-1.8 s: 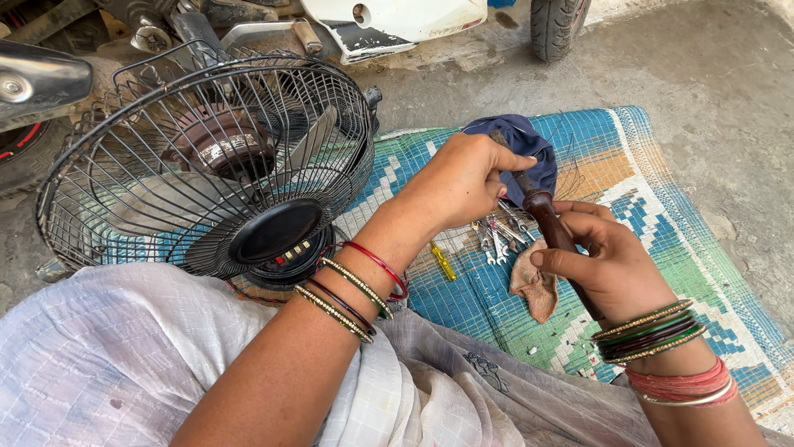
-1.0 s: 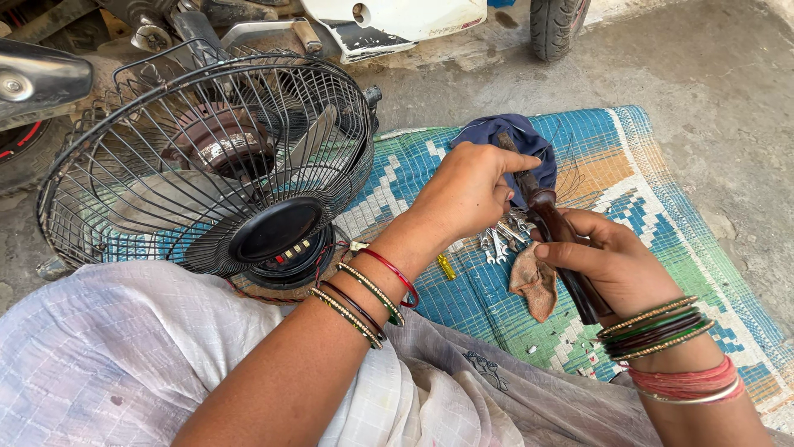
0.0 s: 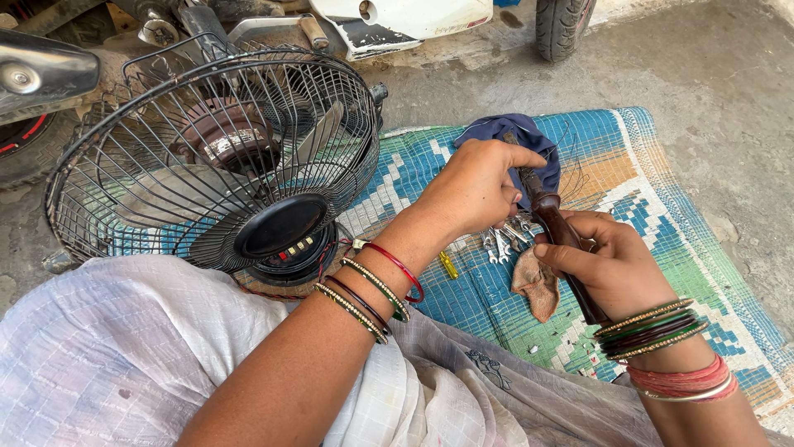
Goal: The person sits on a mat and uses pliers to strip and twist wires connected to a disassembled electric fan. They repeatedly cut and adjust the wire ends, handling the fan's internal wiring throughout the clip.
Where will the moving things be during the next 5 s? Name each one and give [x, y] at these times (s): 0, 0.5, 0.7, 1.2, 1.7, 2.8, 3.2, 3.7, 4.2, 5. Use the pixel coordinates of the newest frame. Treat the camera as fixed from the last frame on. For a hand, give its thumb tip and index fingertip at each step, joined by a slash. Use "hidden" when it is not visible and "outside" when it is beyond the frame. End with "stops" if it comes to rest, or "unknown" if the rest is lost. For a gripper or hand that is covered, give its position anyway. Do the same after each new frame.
pliers with dark brown handles: [545, 207] [538, 208] [535, 208] [533, 208] [540, 204] [508, 206] [499, 210] [498, 209] [497, 208] [511, 203]
thin red and black fan wires: [335, 252] [336, 252] [337, 253] [340, 253] [346, 238] [378, 255] [380, 255] [380, 253] stops
left hand: [514, 199]/[541, 164] [514, 197]/[535, 165] [511, 197]/[533, 166] [507, 196]/[528, 164] [509, 200]/[502, 113] [537, 211]/[528, 224] [524, 217]/[514, 233] [520, 221]/[515, 234] [518, 220]/[514, 231] [557, 217]/[516, 225]
right hand: [542, 251]/[535, 240] [537, 255]/[531, 242] [538, 256]/[531, 241] [537, 258]/[525, 241] [534, 244]/[523, 228] [503, 265]/[509, 257] [491, 274]/[521, 242] [488, 270]/[488, 267] [491, 271]/[487, 262] [499, 261]/[501, 254]

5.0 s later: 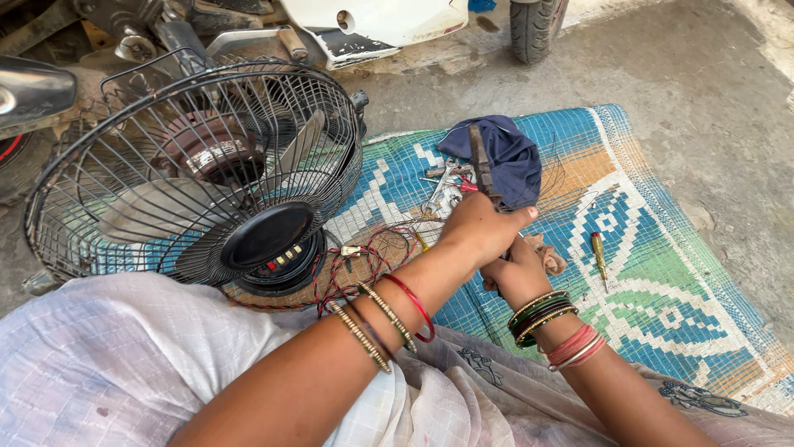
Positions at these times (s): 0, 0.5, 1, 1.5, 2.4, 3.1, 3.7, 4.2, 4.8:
pliers with dark brown handles: [493, 202] [499, 201] [493, 203] [505, 210] [504, 198] [502, 191] [491, 198] [470, 261] [453, 273]
thin red and black fan wires: [370, 253] [338, 256] [334, 253] [367, 244] [367, 239] [364, 241] [401, 256] stops
left hand: [535, 214]/[498, 224] [487, 188]/[475, 185] [472, 183]/[465, 185] [503, 242]/[497, 251] [500, 216]/[508, 226] [492, 238]/[474, 236] [474, 178]/[473, 173] [473, 182]/[472, 175] [474, 187]/[475, 181]
right hand: [485, 259]/[486, 253] [490, 256]/[510, 232] [492, 261]/[496, 252] [502, 251]/[502, 243] [497, 251]/[503, 241] [514, 246]/[517, 233] [504, 250]/[508, 233] [475, 277]/[480, 275] [501, 187]/[498, 176]

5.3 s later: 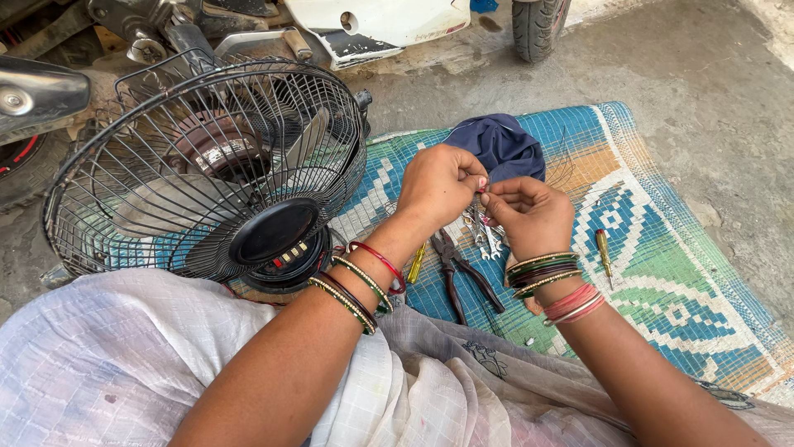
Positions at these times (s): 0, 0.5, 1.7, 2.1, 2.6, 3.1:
pliers with dark brown handles: [457, 268] [457, 268] [457, 268] [448, 245] [451, 245] [463, 265]
left hand: [482, 183]/[483, 180] [471, 209]/[475, 204] [482, 173]/[481, 179] [484, 164]/[481, 171] [475, 181]/[468, 185] [449, 172]/[445, 174]
right hand: [485, 197]/[488, 192] [533, 184]/[534, 173] [489, 191]/[481, 189] [441, 275]/[437, 274] [442, 263]/[442, 263] [454, 158]/[451, 161]

